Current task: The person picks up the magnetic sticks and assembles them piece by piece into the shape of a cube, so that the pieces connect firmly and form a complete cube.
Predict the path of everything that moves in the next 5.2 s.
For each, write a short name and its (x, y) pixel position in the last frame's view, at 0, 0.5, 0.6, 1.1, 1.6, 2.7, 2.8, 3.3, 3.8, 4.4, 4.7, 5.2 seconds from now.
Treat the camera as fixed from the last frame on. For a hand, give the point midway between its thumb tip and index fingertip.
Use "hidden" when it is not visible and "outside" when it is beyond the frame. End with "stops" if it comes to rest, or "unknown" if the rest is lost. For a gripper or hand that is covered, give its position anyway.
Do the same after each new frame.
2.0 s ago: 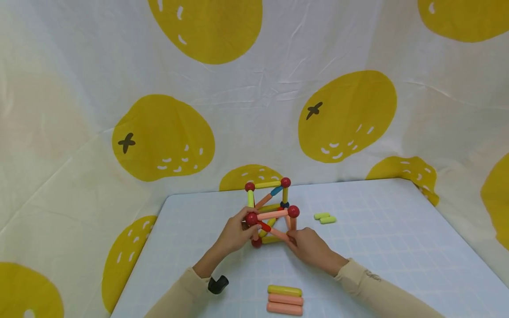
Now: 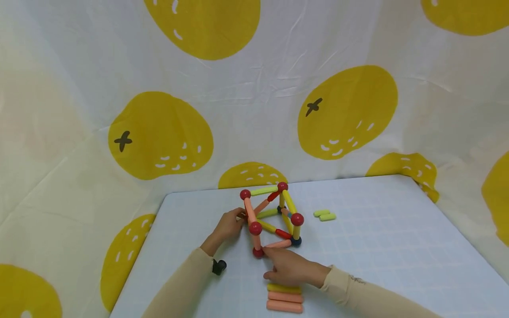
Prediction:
long yellow magnetic stick: (284, 288) (284, 288) (284, 288) (274, 268) (272, 229) (277, 221) stops
short lime-green magnetic stick: (328, 217) (328, 217) (328, 217) (328, 217) (328, 217) (328, 217) (328, 217) (325, 225) (306, 250) (269, 249) stops
left hand: (244, 219) (241, 212) (249, 218) (259, 232) (257, 233) (264, 231) (264, 231) (261, 227) (256, 249) (259, 254) (260, 255) (264, 253)
right hand: (260, 268) (293, 286) (294, 291) (282, 275) (286, 234) (317, 222) (325, 224) (331, 229) (312, 254) (274, 253) stops

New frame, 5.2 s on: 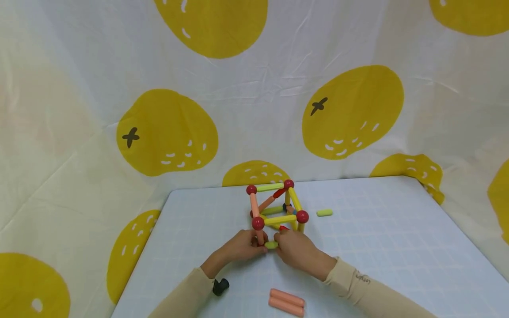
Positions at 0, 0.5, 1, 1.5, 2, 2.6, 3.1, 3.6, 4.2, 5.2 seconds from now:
long pink magnetic stick: (287, 297) (287, 297) (288, 294) (293, 241) (291, 241) (302, 271) (292, 243) (290, 234) (287, 231) (283, 229)
right hand: (277, 250) (283, 264) (299, 298) (301, 247) (301, 248) (308, 275) (287, 252) (285, 241) (283, 238) (292, 253)

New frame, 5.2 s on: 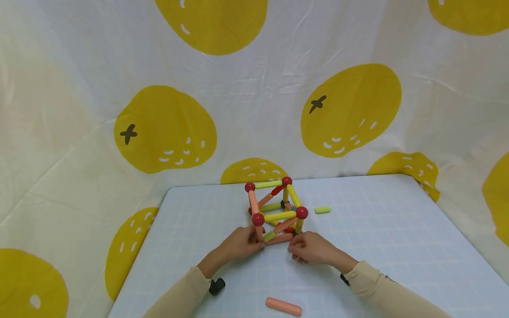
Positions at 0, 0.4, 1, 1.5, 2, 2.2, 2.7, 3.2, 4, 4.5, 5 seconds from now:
short lime-green magnetic stick: (322, 209) (322, 209) (322, 193) (271, 197) (261, 207) stops
long pink magnetic stick: (284, 306) (284, 306) (284, 306) (284, 306) (284, 306) (284, 306) (284, 306) (282, 256) (280, 190) (299, 177) (316, 206)
left hand: (263, 243) (252, 216) (259, 214) (257, 211) (256, 207) (259, 209) (262, 215) stops
right hand: (290, 250) (331, 212) (323, 197) (276, 200) (264, 213) (269, 215) (288, 292) unknown

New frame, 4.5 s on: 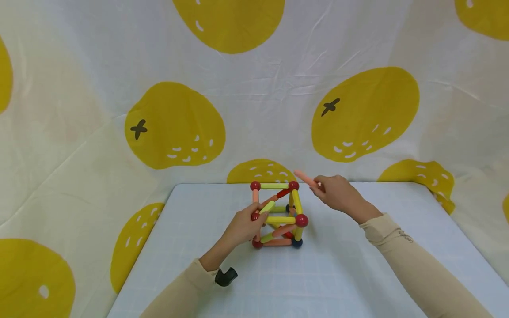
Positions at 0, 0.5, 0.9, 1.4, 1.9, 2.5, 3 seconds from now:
long pink magnetic stick: (308, 180) (324, 211) (337, 235) (316, 190) (285, 192) (280, 195) (280, 196)

